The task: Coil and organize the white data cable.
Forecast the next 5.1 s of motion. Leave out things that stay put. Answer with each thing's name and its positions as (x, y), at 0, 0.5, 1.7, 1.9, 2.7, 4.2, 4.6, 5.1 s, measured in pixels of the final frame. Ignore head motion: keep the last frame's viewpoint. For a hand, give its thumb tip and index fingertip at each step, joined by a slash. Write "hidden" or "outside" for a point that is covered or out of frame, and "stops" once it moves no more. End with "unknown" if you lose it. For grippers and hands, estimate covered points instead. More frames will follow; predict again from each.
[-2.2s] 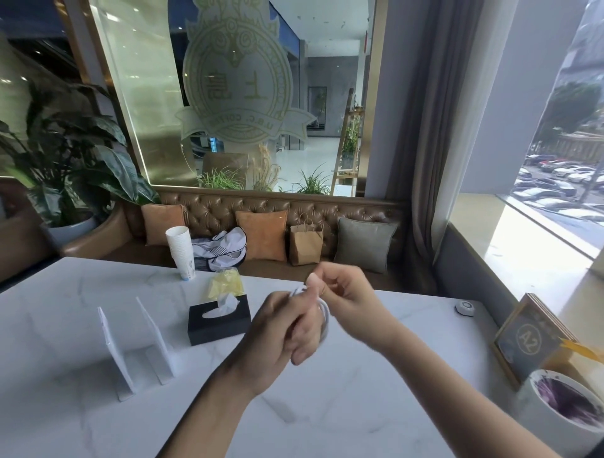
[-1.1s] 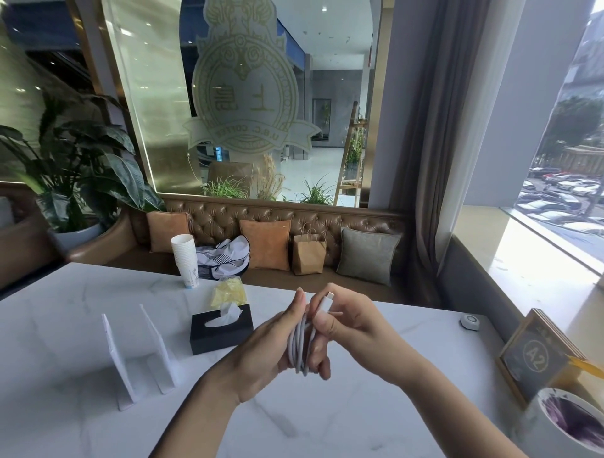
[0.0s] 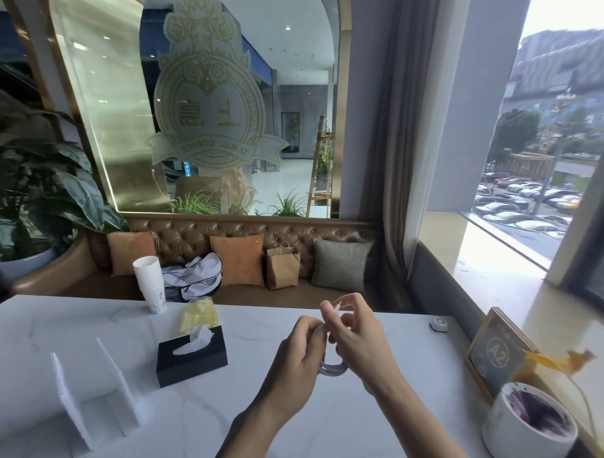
white data cable: (329, 351) (331, 356) (333, 369) (334, 359) (339, 338) (367, 346) (371, 349) (345, 348)
left hand: (324, 325)/(333, 340) (323, 330)/(330, 347) (327, 325)/(334, 347) (327, 321)/(340, 332) (330, 313)/(336, 336) (357, 309)/(372, 339) (372, 327)/(371, 341) (340, 323)/(342, 338)
right hand: (322, 303)/(334, 311) (334, 313)/(328, 315) (330, 328)/(314, 314) (330, 326)/(316, 327) (340, 330)/(340, 319) (370, 328)/(361, 326) (382, 320)/(381, 329) (348, 304)/(344, 318)

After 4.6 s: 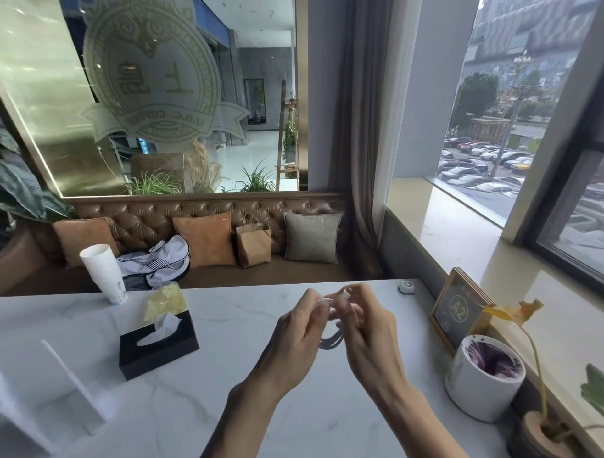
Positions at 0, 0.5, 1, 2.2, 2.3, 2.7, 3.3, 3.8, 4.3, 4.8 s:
white data cable: (329, 326) (303, 327) (301, 328) (294, 327) (292, 328) (293, 328) (276, 331) (260, 354) (268, 333) (301, 347)
left hand: (329, 303)/(330, 317) (296, 302)/(301, 317) (294, 306)/(297, 316) (286, 308)/(285, 323) (286, 308)/(285, 325) (283, 306)/(284, 320) (268, 313)/(267, 326) (249, 334)/(253, 345) (258, 310)/(259, 333) (294, 329)/(293, 347)
right hand: (340, 294)/(339, 304) (304, 281)/(301, 296) (293, 275)/(293, 280) (278, 278)/(296, 265) (274, 279)/(303, 259) (277, 276)/(303, 259) (273, 271)/(300, 253) (270, 258)/(288, 247) (273, 292)/(271, 315) (314, 304)/(311, 326)

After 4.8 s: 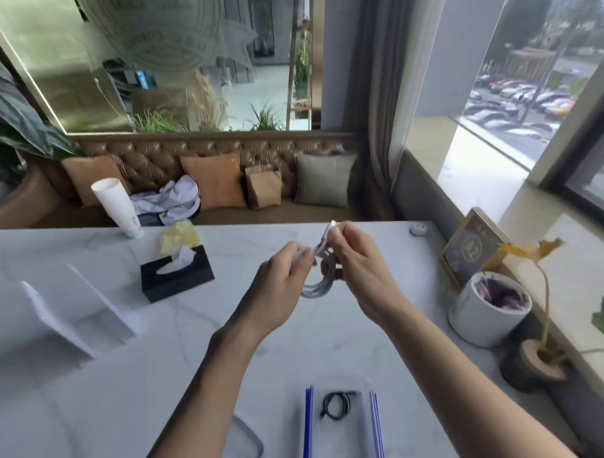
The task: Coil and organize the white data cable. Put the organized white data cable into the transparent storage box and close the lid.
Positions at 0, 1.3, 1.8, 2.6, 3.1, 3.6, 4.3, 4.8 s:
white data cable: (318, 271) (344, 439) (340, 450) stops
clear lid with blue rim: (243, 440) (243, 440) (243, 440) (243, 440) outside (178, 441) (345, 445) (349, 432)
left hand: (311, 252)/(310, 271) (330, 441)/(330, 422) outside/(334, 441) outside/(221, 444) outside (178, 418)/(179, 434) (319, 397)/(315, 384) (324, 408)/(308, 390)
right hand: (333, 230)/(328, 251) (360, 433)/(350, 424) (356, 443)/(349, 435) (287, 413)/(276, 397) (248, 441)/(250, 426) (278, 376)/(273, 379) (374, 425)/(381, 427) (375, 439)/(382, 429)

